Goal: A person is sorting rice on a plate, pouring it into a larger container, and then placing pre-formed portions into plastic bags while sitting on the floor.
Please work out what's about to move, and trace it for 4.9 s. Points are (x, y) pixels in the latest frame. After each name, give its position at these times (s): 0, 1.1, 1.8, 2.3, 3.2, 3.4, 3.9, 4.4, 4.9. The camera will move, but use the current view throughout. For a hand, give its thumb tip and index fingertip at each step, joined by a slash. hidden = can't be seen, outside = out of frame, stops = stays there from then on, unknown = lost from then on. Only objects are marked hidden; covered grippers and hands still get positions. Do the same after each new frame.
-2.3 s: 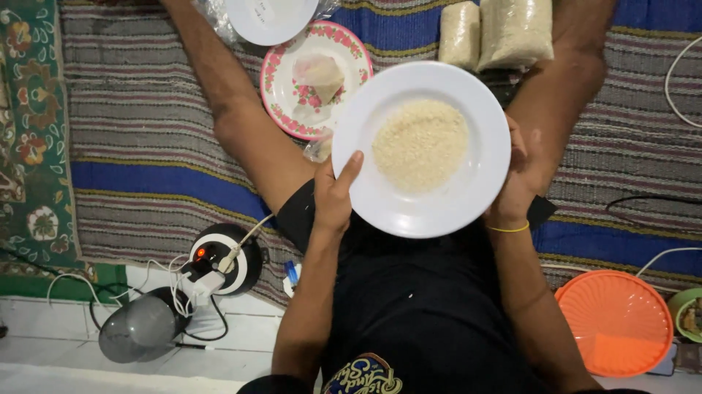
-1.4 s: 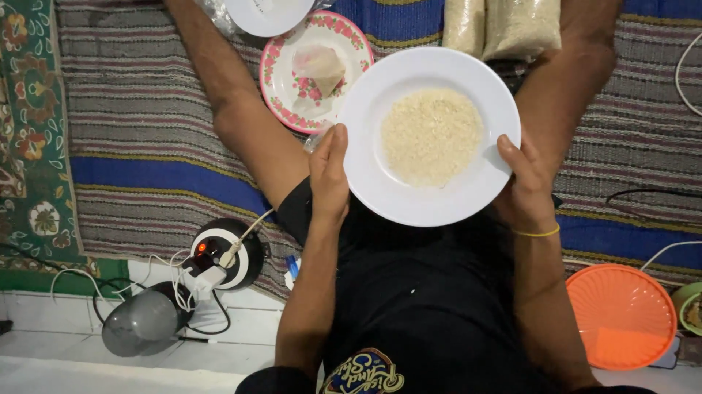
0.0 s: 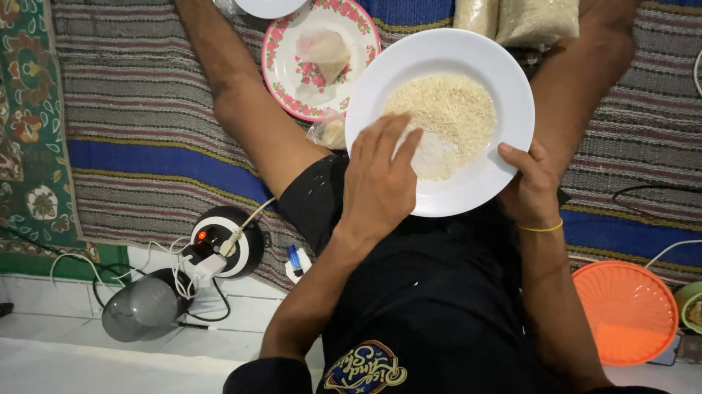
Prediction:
left hand: (403, 156)/(421, 128) (452, 189)/(480, 165) (459, 171)/(485, 138) (458, 172)/(472, 160) (454, 154)/(468, 119) (469, 175)/(474, 136) (481, 167)/(460, 101) (494, 188)/(480, 120) (480, 162)/(452, 102)

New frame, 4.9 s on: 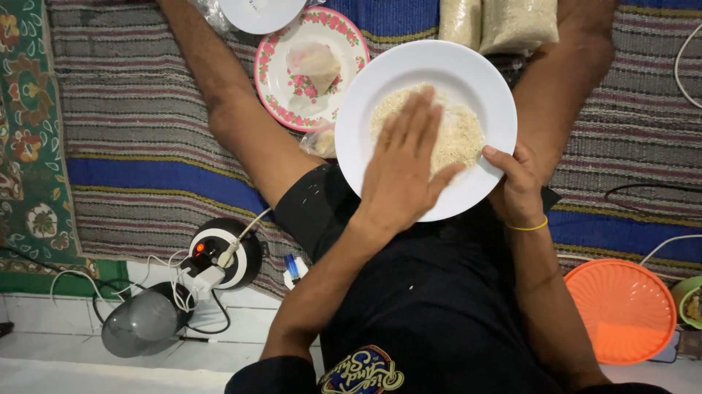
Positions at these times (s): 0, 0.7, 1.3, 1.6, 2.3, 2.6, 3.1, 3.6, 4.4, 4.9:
small pile of rice: (438, 131) (439, 130) (437, 131) (443, 137) (445, 138) (446, 139) (451, 139) (446, 140) (446, 137) (452, 135)
left hand: (466, 165)/(437, 108) (464, 162)/(434, 107) (474, 188)/(457, 126) (471, 185)/(450, 126) (459, 181)/(425, 122) (453, 165)/(416, 108) (466, 187)/(443, 124) (441, 175)/(408, 120) (449, 200)/(421, 147) (465, 188)/(427, 122)

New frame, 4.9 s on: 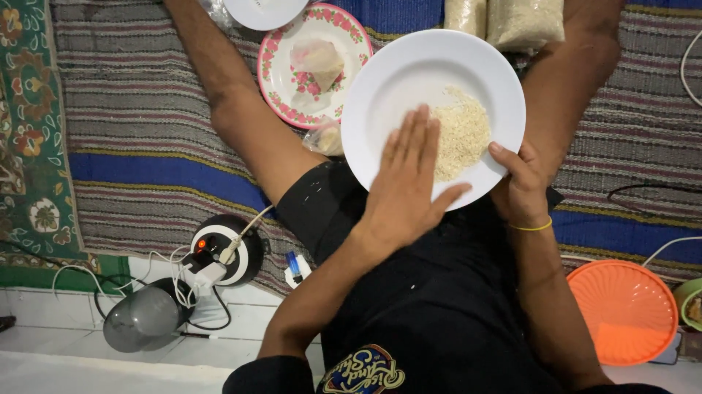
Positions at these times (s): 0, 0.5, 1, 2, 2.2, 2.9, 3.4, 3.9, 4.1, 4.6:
white plate: (433, 120) (434, 122) (434, 123) (445, 111) (474, 99) (475, 86) (556, 50) (538, 53) (531, 53) (494, 46)
small pile of rice: (460, 135) (466, 132) (465, 142) (428, 152) (449, 141) (452, 134) (505, 102) (490, 96) (486, 99) (453, 94)
left hand: (472, 188)/(435, 121) (483, 159)/(456, 93) (468, 170)/(459, 108) (356, 120)/(380, 113) (372, 124)/(345, 87) (347, 124)/(389, 94) (446, 158)/(443, 116) (427, 144)/(433, 117) (432, 152)/(418, 115) (429, 170)/(430, 156)
right hand: (498, 148)/(492, 129) (494, 148)/(493, 139) (497, 147)/(494, 132) (507, 154)/(496, 130) (521, 150)/(549, 124) (516, 137)/(547, 113) (580, 128)/(556, 96) (519, 136)/(558, 102) (526, 133)/(550, 98) (513, 127)/(493, 96)

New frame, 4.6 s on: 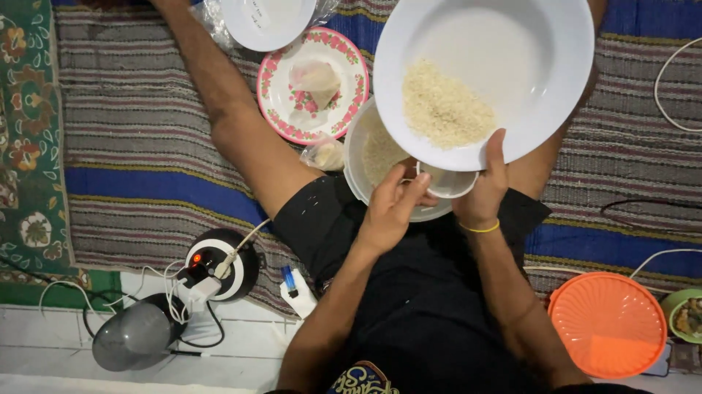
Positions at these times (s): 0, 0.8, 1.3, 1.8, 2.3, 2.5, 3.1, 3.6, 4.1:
white plate: (484, 61) (471, 66) (472, 67) (471, 66) (471, 65) (473, 66) (468, 64) stops
small pile of rice: (445, 107) (445, 111) (446, 112) (455, 121) (455, 119) (456, 118) (453, 119) (459, 120) (463, 118)
left hand: (424, 180)/(424, 166) (470, 201)/(444, 139) (470, 194)/(451, 136) (447, 147)/(425, 89) (481, 209)/(466, 153) (490, 213)/(482, 153) (476, 198)/(456, 137) (483, 203)/(478, 154) (464, 178)/(440, 119)
right hand: (504, 139)/(484, 109) (510, 140)/(492, 109) (507, 144)/(513, 116) (518, 150)/(505, 116) (520, 141)/(494, 110) (520, 146)/(506, 120) (495, 142)/(510, 119) (509, 136)/(467, 141) (507, 132)/(492, 106)

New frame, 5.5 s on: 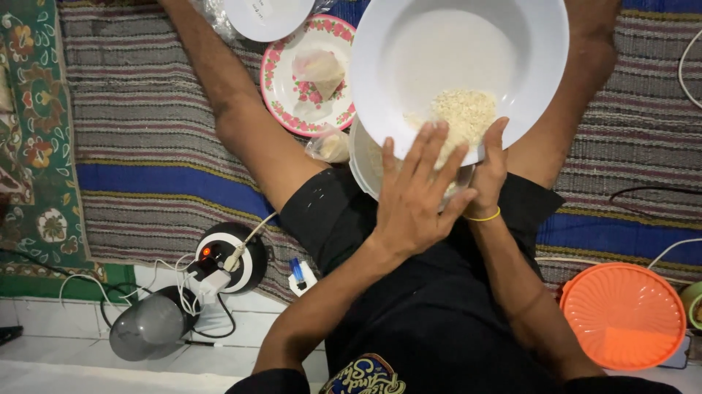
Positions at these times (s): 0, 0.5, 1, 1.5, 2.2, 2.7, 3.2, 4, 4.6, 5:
left hand: (478, 192)/(467, 141) (483, 186)/(476, 142) (466, 196)/(447, 146) (466, 192)/(453, 143) (475, 199)/(466, 157) (469, 182)/(462, 150) (461, 152)/(447, 116) (465, 154)/(469, 121) (439, 150)/(442, 118) (442, 161)/(451, 134)
right hand: (507, 127)/(471, 116) (506, 130)/(466, 125) (505, 122)/(494, 98) (484, 124)/(492, 108) (481, 126)/(493, 105) (476, 125)/(480, 103) stops

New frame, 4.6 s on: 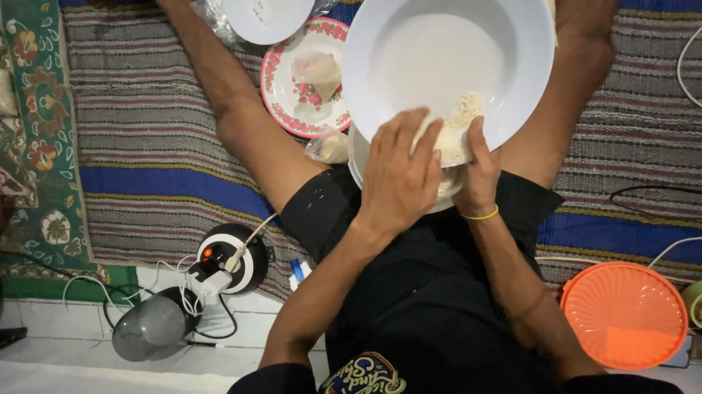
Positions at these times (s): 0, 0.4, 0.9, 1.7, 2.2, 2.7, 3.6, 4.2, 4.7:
white plate: (448, 59) (449, 58) (448, 57) (455, 47) (452, 45) (450, 47) (447, 44) (436, 50) (460, 39)
small pile of rice: (457, 126) (459, 127) (452, 126) (441, 126) (454, 129) hidden hidden hidden hidden
left hand: (438, 148)/(441, 116) (441, 159)/(450, 132) (458, 144)/(479, 112) (445, 153)/(452, 121) (442, 129)/(450, 90) (457, 158)/(461, 125) (447, 155)/(451, 125) (452, 160)/(453, 127) (469, 191)/(470, 161)
right hand: (479, 126)/(474, 103) (477, 126)/(478, 100) (493, 125)/(464, 108) (492, 115)/(462, 107) (478, 108)/(458, 109) (480, 119)/(473, 112) (476, 120)/(460, 112) (477, 110)/(460, 104) (499, 102)/(483, 90)

